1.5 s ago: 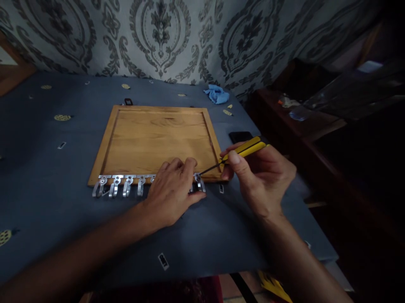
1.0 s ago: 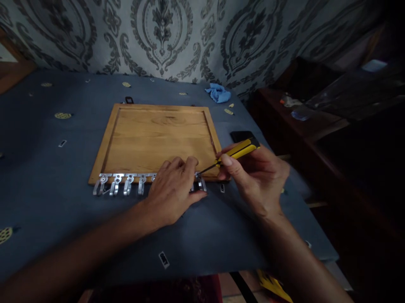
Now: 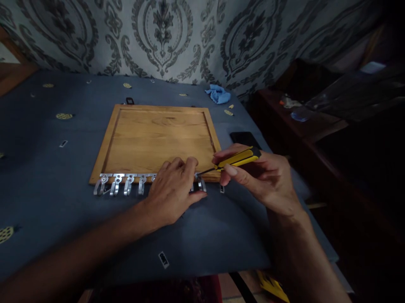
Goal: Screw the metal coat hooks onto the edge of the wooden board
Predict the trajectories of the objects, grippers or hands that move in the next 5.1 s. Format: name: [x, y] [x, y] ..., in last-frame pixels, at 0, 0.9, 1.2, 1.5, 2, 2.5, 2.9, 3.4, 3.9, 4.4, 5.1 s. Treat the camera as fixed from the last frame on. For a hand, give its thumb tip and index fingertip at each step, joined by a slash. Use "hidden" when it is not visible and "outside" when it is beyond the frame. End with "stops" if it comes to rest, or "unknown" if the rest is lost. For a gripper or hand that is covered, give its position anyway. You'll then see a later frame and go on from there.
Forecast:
yellow and black screwdriver: [230, 162] [239, 155] [231, 157] [231, 157] [236, 156] [228, 157] [228, 158] [228, 159] [229, 160] [228, 156] [237, 152]
right hand: [221, 166]/[218, 167] [227, 153]/[228, 158] [218, 155]/[221, 159] [218, 157]/[220, 159] [222, 156]/[223, 160] [216, 158]/[217, 160] [214, 159]/[216, 158] [208, 161]/[219, 160] [211, 164]/[219, 161] [218, 158]/[218, 150] [229, 149]/[231, 147]

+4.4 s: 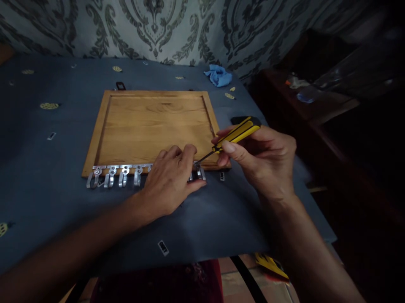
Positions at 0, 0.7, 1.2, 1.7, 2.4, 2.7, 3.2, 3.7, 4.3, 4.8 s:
yellow and black screwdriver: [229, 141] [239, 135] [231, 138] [231, 139] [229, 142] [229, 140] [238, 139] [232, 142] [229, 143] [228, 145]
right hand: [217, 143]/[218, 135] [230, 131]/[233, 130] [219, 139]/[222, 134] [220, 143]/[219, 132] [209, 149]/[220, 136] [211, 148]/[217, 140] [222, 140]/[230, 141] [213, 145]/[225, 142] [211, 150]/[220, 138] [214, 149]/[217, 147]

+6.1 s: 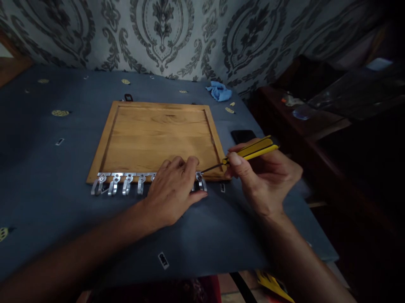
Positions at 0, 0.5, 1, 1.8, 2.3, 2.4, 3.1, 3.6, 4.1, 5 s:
yellow and black screwdriver: [239, 156] [233, 157] [230, 160] [230, 155] [228, 154] [227, 154] [240, 153] [235, 156] [234, 158] [237, 155]
right hand: [226, 153]/[229, 154] [219, 156]/[221, 156] [210, 164]/[220, 162] [210, 158]/[221, 158] [217, 157]/[216, 159] [215, 158]/[217, 164] [227, 155]/[228, 155] [221, 158]/[223, 160] [217, 162]/[220, 161] [221, 154]/[226, 158]

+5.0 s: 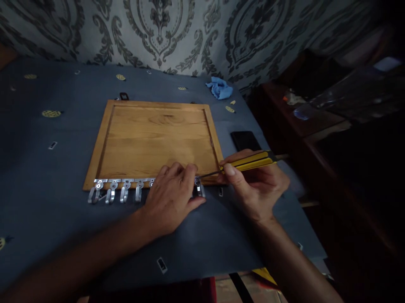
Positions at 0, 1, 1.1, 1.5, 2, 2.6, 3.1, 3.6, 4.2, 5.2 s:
right hand: [220, 164]/[226, 168] [210, 167]/[221, 172] [208, 166]/[223, 174] [227, 163]/[233, 175] [216, 165]/[227, 173] [212, 166]/[225, 175] [224, 165]/[231, 177] [214, 169]/[224, 175] [227, 166]/[227, 172] [219, 168]/[223, 180]

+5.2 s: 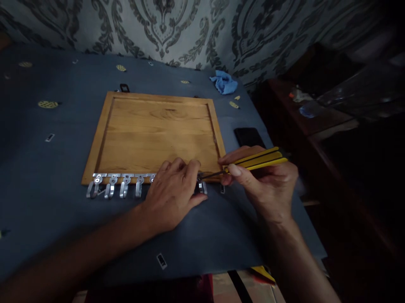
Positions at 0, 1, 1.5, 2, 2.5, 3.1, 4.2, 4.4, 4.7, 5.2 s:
yellow and black screwdriver: [242, 165] [242, 171] [261, 164] [242, 167] [243, 167] [245, 164] [242, 171] [239, 174] [239, 170] [247, 162]
right hand: [224, 164]/[228, 176] [219, 176]/[225, 173] [246, 164]/[242, 178] [225, 167]/[227, 171] [225, 167]/[226, 171] [233, 164]/[232, 171] [226, 179]/[225, 181] [217, 182]/[219, 179] [217, 174]/[223, 177] [231, 160]/[230, 167]

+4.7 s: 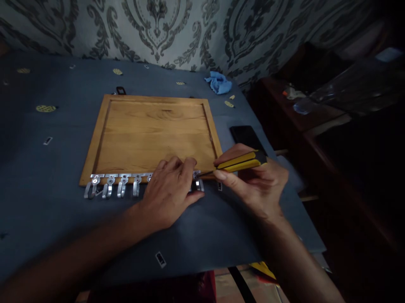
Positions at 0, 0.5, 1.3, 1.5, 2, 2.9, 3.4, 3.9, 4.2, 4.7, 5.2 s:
yellow and black screwdriver: [232, 165] [239, 156] [231, 161] [231, 164] [242, 160] [231, 165] [233, 161] [248, 161] [238, 163] stops
right hand: [211, 170]/[217, 172] [223, 156]/[224, 162] [210, 164]/[219, 174] [205, 165]/[220, 174] [223, 156]/[229, 171] [207, 159]/[224, 176] [210, 158]/[217, 160] [249, 149]/[236, 158] [234, 151]/[229, 158] [221, 156]/[222, 162] [223, 157]/[224, 162]

